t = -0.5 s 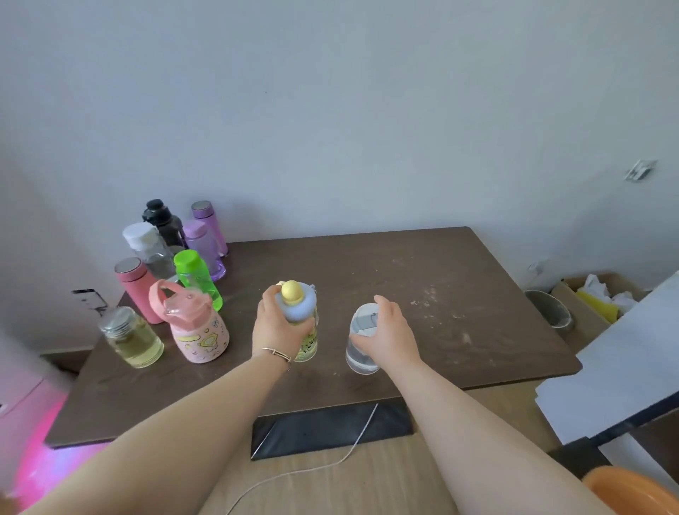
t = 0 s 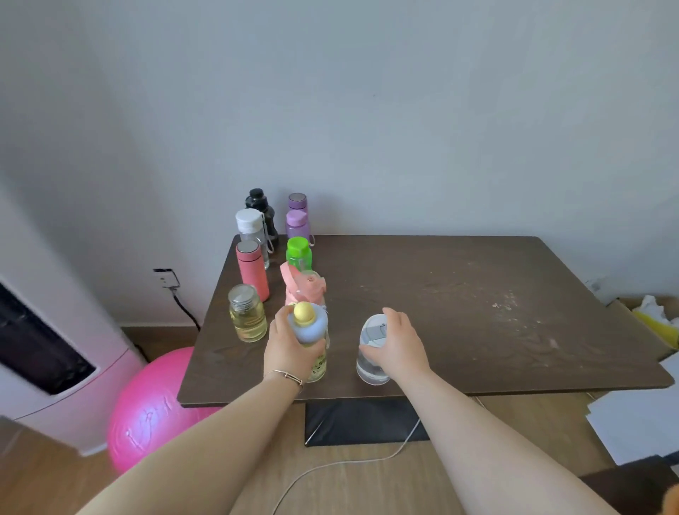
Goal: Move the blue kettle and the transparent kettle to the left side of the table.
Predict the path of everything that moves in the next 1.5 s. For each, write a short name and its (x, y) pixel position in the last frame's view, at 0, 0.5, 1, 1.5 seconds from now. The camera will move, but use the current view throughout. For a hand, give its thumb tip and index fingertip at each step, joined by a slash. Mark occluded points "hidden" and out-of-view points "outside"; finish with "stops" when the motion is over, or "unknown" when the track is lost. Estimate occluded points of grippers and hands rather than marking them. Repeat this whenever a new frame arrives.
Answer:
bottle with blue lid and yellow knob: (310, 340) (235, 345) (239, 345) (243, 344)
transparent bottle with gray lid: (375, 349) (308, 349) (297, 351) (298, 352)
left hand: (324, 340)/(296, 309) (249, 347)/(221, 316) (253, 352)/(228, 320) (255, 352)/(230, 318)
right hand: (361, 345)/(385, 309) (293, 347)/(321, 311) (281, 350)/(305, 314) (284, 353)/(307, 312)

